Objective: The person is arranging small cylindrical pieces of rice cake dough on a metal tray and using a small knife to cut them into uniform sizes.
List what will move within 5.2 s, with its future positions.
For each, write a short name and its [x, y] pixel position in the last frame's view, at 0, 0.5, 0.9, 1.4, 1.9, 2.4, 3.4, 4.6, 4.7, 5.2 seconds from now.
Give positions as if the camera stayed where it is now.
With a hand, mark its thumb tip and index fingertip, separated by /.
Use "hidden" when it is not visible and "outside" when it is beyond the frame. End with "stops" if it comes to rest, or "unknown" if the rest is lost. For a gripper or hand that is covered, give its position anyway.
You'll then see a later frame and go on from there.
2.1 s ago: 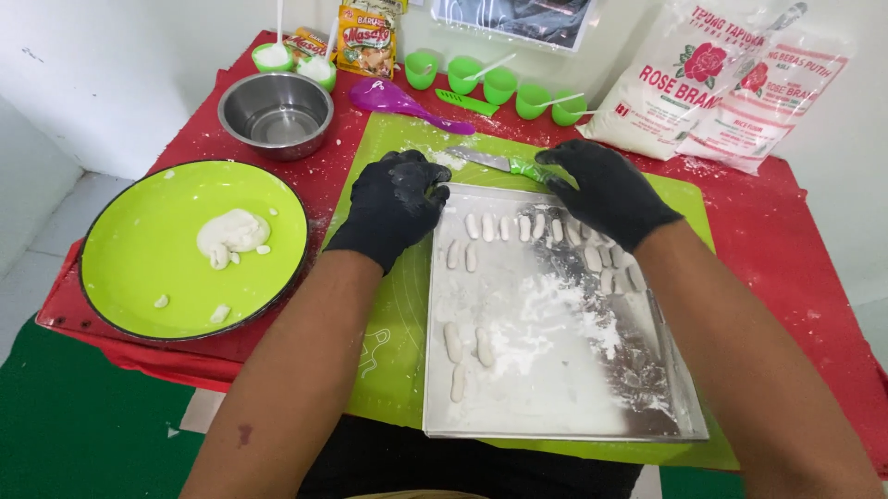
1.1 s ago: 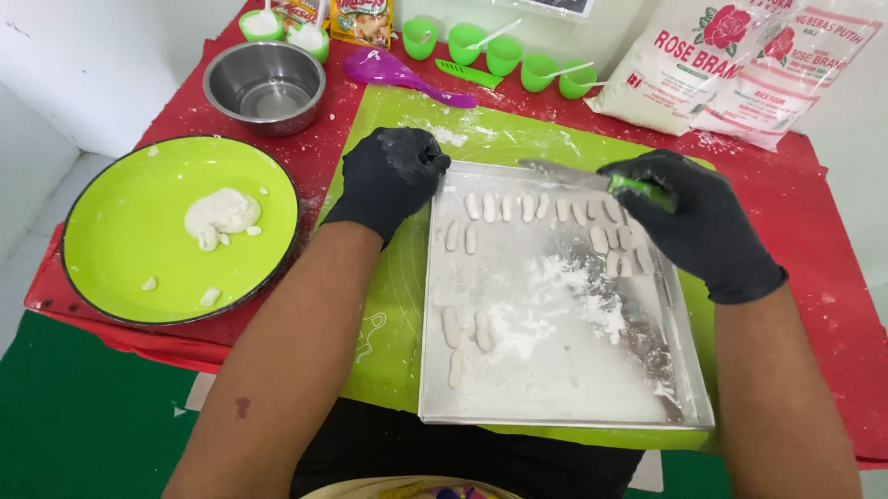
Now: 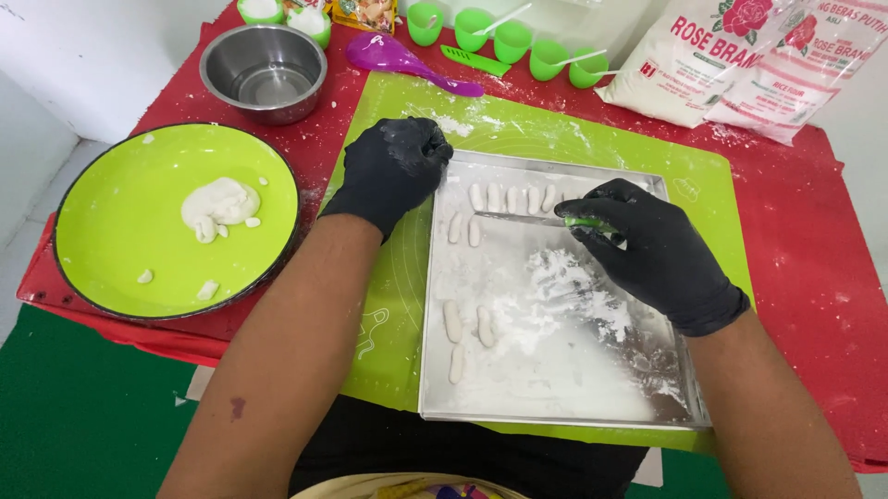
small knife with green handle: [561, 222] [558, 221] [557, 222] [554, 223] [567, 229] [556, 237] [553, 248] [645, 210] [632, 213] [593, 263]
right hand: [575, 231]/[562, 208] [572, 232]/[558, 208] [571, 233]/[556, 209] [570, 233]/[553, 210] [579, 241]/[566, 215] [576, 247]/[558, 229] [568, 259]/[546, 243] [663, 213]/[653, 198] [648, 221]/[641, 202] [616, 272]/[594, 250]

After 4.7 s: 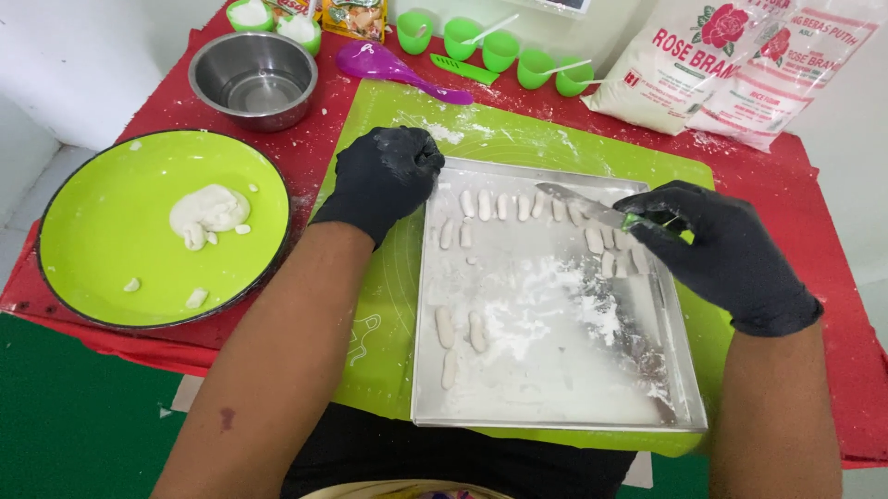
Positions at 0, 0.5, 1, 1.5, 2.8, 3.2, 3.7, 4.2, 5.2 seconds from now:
small knife with green handle: [619, 219] [583, 269] [568, 306] [557, 311] [568, 347] [574, 347] [568, 347] [563, 347] [630, 258]
right hand: [635, 227]/[627, 208] [605, 277]/[584, 255] [598, 317]/[571, 296] [586, 321]/[560, 303] [605, 358]/[574, 337] [608, 355]/[579, 338] [599, 359]/[572, 337] [595, 359]/[565, 340] [637, 277]/[635, 238]

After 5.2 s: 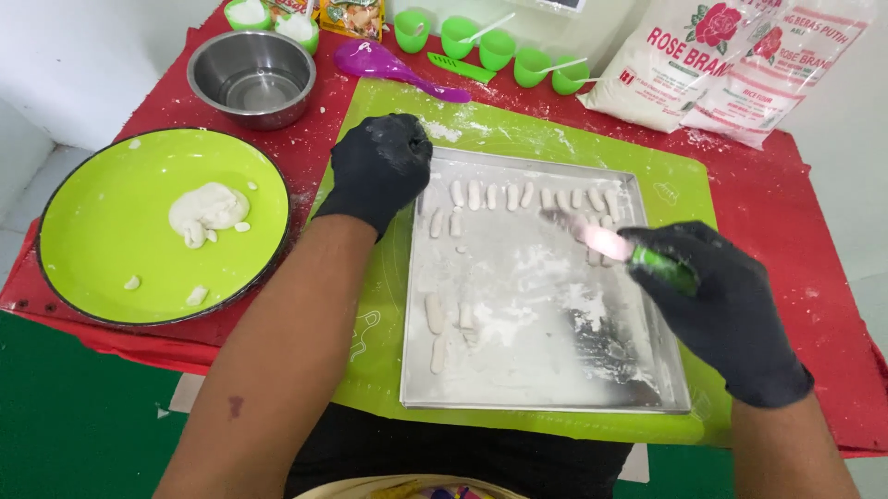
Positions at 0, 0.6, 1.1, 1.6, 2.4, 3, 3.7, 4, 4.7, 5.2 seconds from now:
small knife with green handle: [626, 251] [578, 142] [558, 146] stops
small white dough offcut: [469, 337] [469, 337] [469, 337] hidden hidden hidden [477, 360] [478, 360] [149, 219] [182, 263]
right hand: [633, 269]/[631, 231] [589, 143]/[585, 128] [509, 271]/[484, 251] [476, 349]/[455, 327] [496, 344]/[467, 347] [499, 357]/[464, 333] [496, 372]/[476, 364] [493, 372]/[473, 361] [153, 220]/[126, 214] [399, 137]/[397, 125]

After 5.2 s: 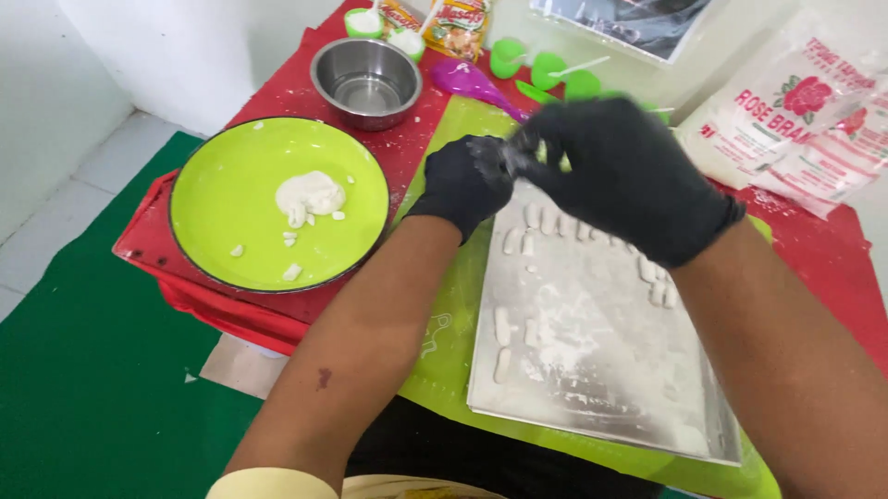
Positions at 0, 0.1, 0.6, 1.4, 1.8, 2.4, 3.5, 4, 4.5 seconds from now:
small white dough offcut: [530, 269] [530, 269] [523, 266] [326, 204] [299, 240] stops
left hand: [503, 164]/[500, 163] [509, 165]/[503, 168] [502, 163]/[503, 171] [484, 145]/[484, 146] [503, 163]/[501, 155] [506, 165]/[502, 170] [474, 152]/[470, 159] [506, 157]/[498, 165] [506, 163]/[502, 169]
right hand: [517, 158]/[517, 147] [537, 215]/[519, 212] [547, 268]/[541, 259] [329, 203]/[319, 168] [504, 160]/[494, 145] [532, 227]/[531, 218] [330, 196]/[313, 183] [508, 136]/[496, 115] [642, 191]/[640, 169]

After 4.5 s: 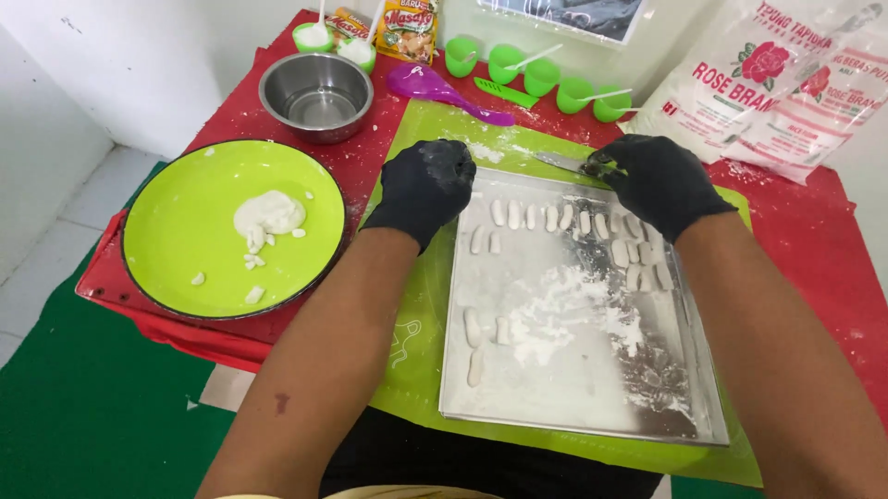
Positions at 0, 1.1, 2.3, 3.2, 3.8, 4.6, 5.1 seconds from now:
small knife with green handle: [586, 168] [639, 199] [682, 204] [570, 282] [548, 293] stops
square metal tray: [576, 302] [568, 291] [574, 282] [562, 284] stops
left hand: [464, 163]/[462, 169] [461, 152]/[460, 160] [471, 148]/[463, 125] [476, 155]/[466, 139] stops
right hand: [608, 176]/[604, 154] [655, 210]/[635, 189] [702, 219]/[693, 192] [590, 296]/[569, 267] [569, 308]/[544, 284] [570, 303]/[542, 288] [567, 301]/[538, 284]

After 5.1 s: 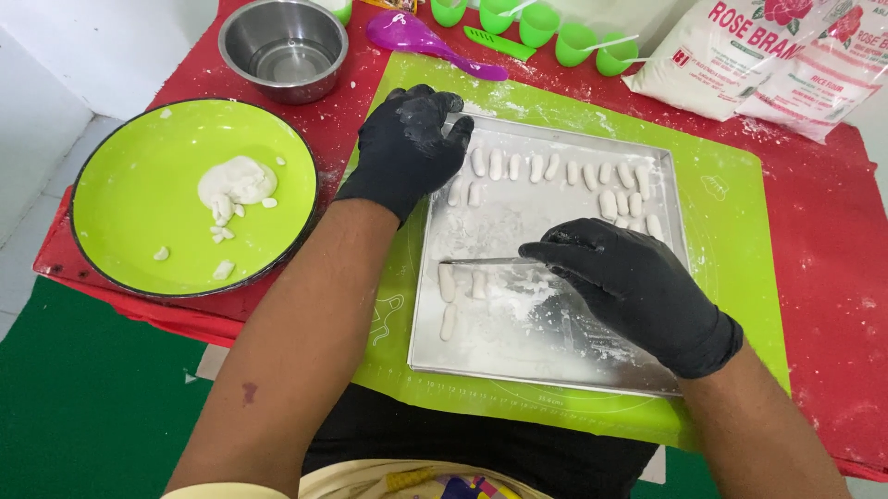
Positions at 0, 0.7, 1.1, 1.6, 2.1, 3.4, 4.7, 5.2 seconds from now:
small knife with green handle: [533, 261] [539, 286] [537, 287] [532, 292] [535, 292] [556, 305] [604, 258] [550, 111]
left hand: [464, 118]/[453, 100] [465, 119]/[453, 98] [468, 118]/[452, 98] [467, 117]/[454, 99] [465, 118]/[454, 101] [450, 119]/[454, 102] [447, 115]/[452, 101] [436, 79]/[439, 60]
right hand: [557, 270]/[526, 253] [560, 292]/[537, 275] [559, 296]/[534, 277] [558, 302]/[526, 289] [557, 301]/[529, 289] [585, 323]/[553, 296] [626, 271]/[609, 244] [565, 112]/[559, 94]

